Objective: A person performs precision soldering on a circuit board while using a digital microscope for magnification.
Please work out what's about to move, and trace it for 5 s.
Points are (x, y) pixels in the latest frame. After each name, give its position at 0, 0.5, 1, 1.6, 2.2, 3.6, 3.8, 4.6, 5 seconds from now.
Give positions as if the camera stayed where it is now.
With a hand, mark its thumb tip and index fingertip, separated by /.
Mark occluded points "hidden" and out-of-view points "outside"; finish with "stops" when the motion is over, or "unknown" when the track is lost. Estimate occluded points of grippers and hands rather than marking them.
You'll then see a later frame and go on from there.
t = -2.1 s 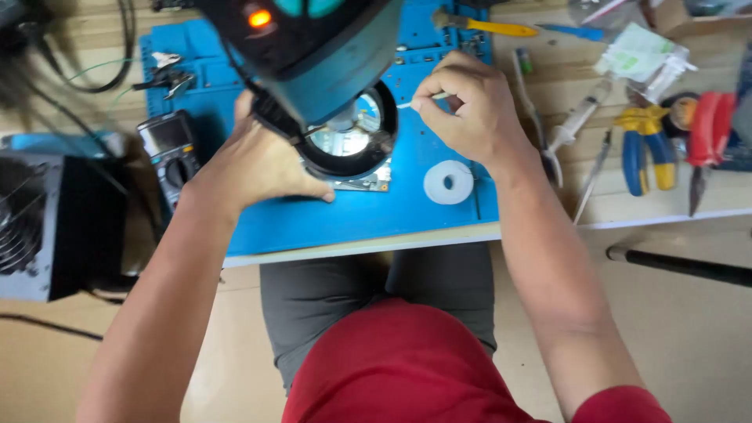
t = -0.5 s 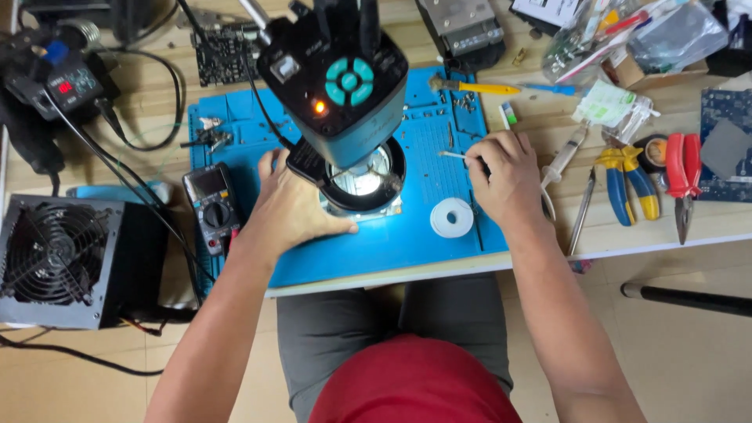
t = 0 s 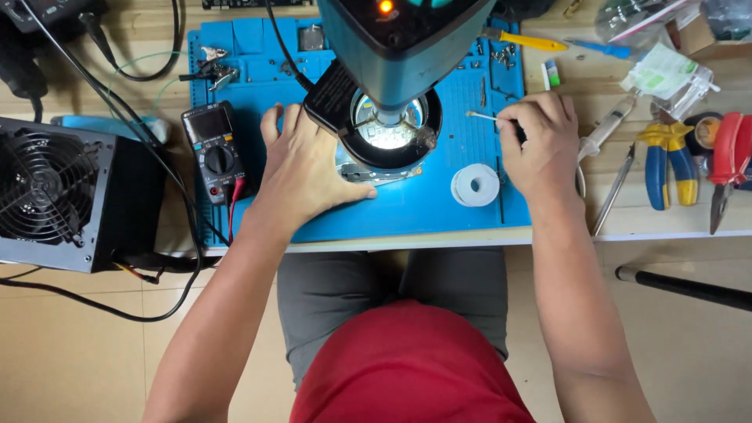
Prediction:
graphics card circuit board: (370, 159) (368, 159) (365, 184) (380, 188) (390, 186) (392, 190) (392, 189) (390, 199) (388, 195)
left hand: (376, 187)/(340, 121) (383, 189)/(326, 135) (383, 254)/(320, 156) (363, 255)/(343, 192) (374, 258)/(363, 213) (376, 254)/(364, 220) (377, 254)/(364, 222) (382, 272)/(366, 240) (379, 269)/(363, 236)
right hand: (501, 117)/(502, 118) (503, 117)/(503, 118) (507, 115)/(503, 119) (506, 115)/(504, 119) (510, 113)/(508, 107) (452, 238)/(458, 229) (433, 243)/(440, 206) (430, 254)/(438, 218) (429, 251)/(436, 213)

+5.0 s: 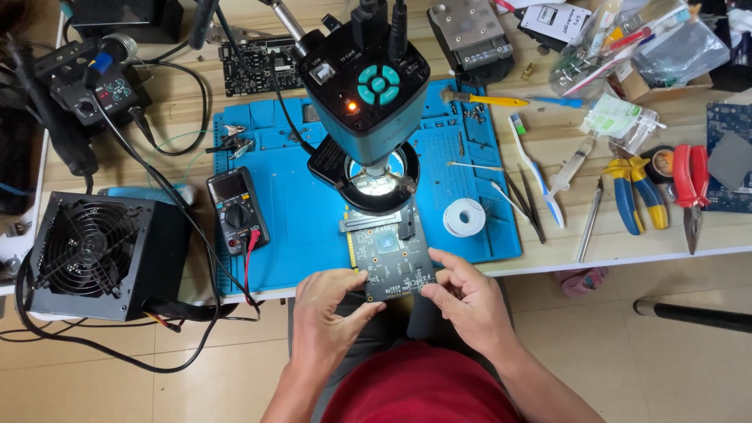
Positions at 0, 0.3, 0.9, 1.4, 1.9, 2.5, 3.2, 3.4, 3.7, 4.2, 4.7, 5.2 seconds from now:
left hand: (382, 307)/(365, 277) (382, 306)/(364, 276) (382, 307)/(365, 275) (374, 309)/(347, 285) (351, 193)/(312, 143) (388, 153)/(355, 148) (389, 152)/(352, 157) (389, 153)/(353, 157) (386, 156)/(353, 156) (384, 158)/(347, 165) stops

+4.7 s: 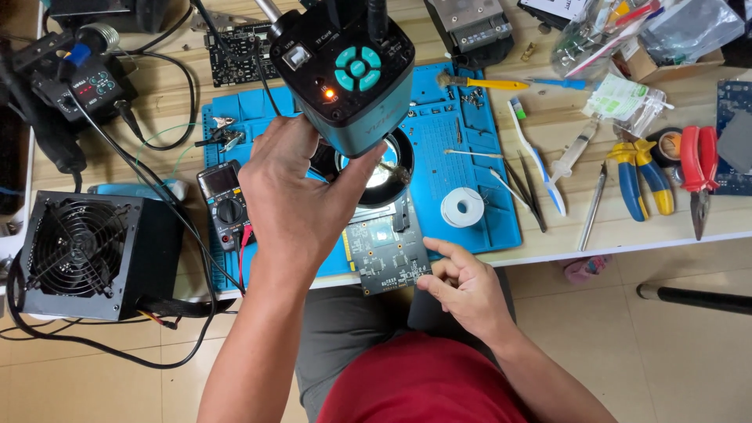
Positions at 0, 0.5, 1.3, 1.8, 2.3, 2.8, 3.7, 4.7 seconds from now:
left hand: (376, 146)/(339, 152) (376, 148)/(338, 151) (377, 147)/(338, 154) (377, 147)/(343, 149) (377, 153)/(337, 149) (281, 205)/(261, 170) (395, 323)/(368, 279) (375, 289)/(366, 273)

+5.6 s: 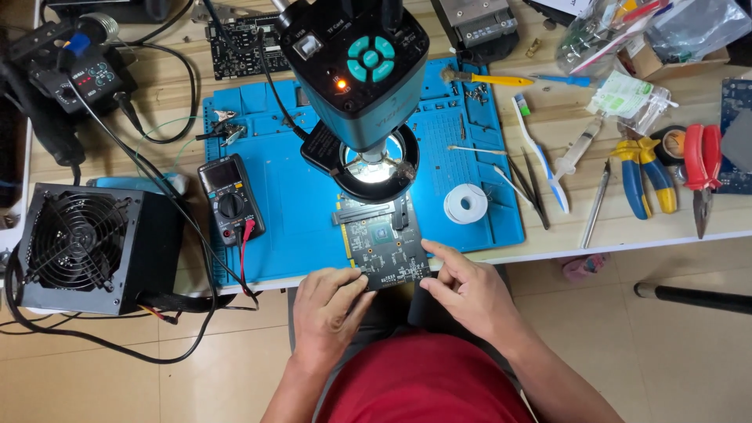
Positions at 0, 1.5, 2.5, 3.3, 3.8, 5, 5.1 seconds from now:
white and blue toothbrush: (541, 153) (541, 153) (541, 153) (537, 149) (534, 145) (443, 153) (431, 150)
clear syringe: (579, 147) (579, 147) (579, 147) (579, 147) (588, 139) (600, 157) (600, 157)
left hand: (372, 289)/(364, 279) (356, 297)/(349, 289) (337, 197)/(330, 188) (336, 233)/(340, 225) (367, 238)/(346, 209) (382, 241)/(328, 182) (381, 241)/(324, 180)
right hand: (426, 283)/(423, 243) (537, 242)/(545, 214) (541, 228)/(543, 214) (552, 188)/(553, 180) (548, 174)/(559, 167) (468, 147)/(454, 144) (455, 146)/(444, 142)

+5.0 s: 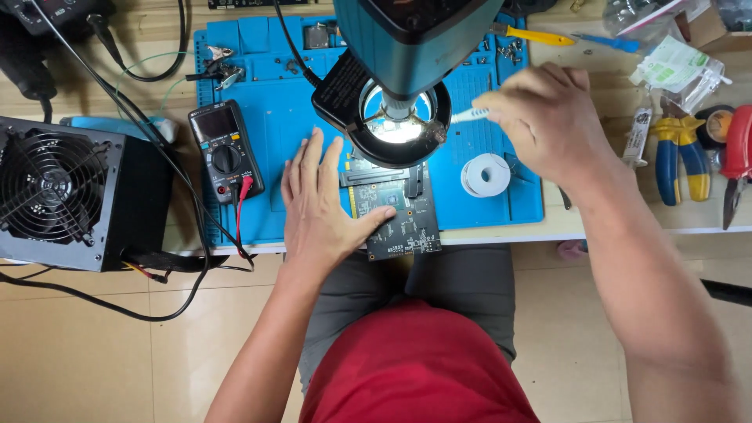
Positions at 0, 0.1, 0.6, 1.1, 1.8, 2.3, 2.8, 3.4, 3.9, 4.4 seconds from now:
white and blue toothbrush: (472, 115) (459, 111) (454, 99) (449, 106) (474, 86) (556, 105) (547, 114) (560, 116) stops
left hand: (392, 209)/(337, 140) (391, 210)/(333, 138) (390, 211)/(332, 137) (391, 210)/(332, 136) (391, 210)/(331, 136) (391, 211)/(333, 137) (388, 214)/(338, 144) (343, 180)/(314, 146) (431, 113)/(374, 45) (385, 136)/(337, 74)
right hand: (496, 112)/(481, 107) (481, 109)/(469, 104) (476, 92)/(462, 93) (468, 109)/(451, 102) (486, 82)/(478, 84) (573, 126)/(567, 111) (554, 143)/(555, 126) (420, 264)/(432, 233) (421, 257)/(432, 236) (439, 269)/(445, 240)

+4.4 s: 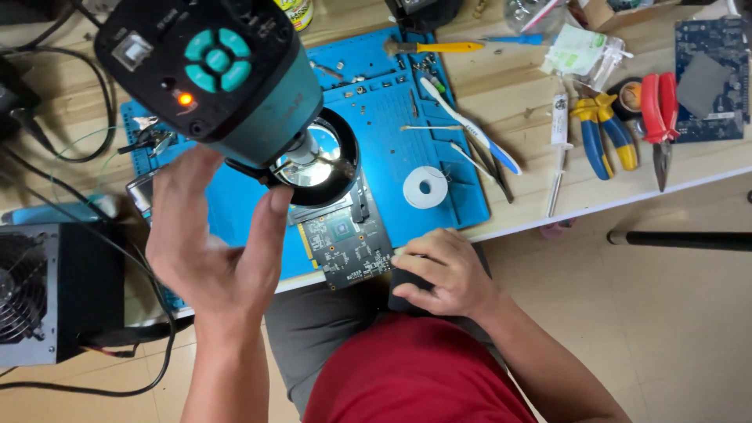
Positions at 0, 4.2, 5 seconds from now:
graphics card circuit board: (340, 226) (322, 239) (322, 239)
yellow-handled wire brush: (435, 47) (465, 156) (191, 392)
blue and black soldering iron: hidden (218, 389) outside
left hand: (278, 193)/(223, 144) outside/(238, 410) outside
right hand: (393, 290)/(395, 261) (511, 169)/(511, 175) (243, 349)/(230, 353)

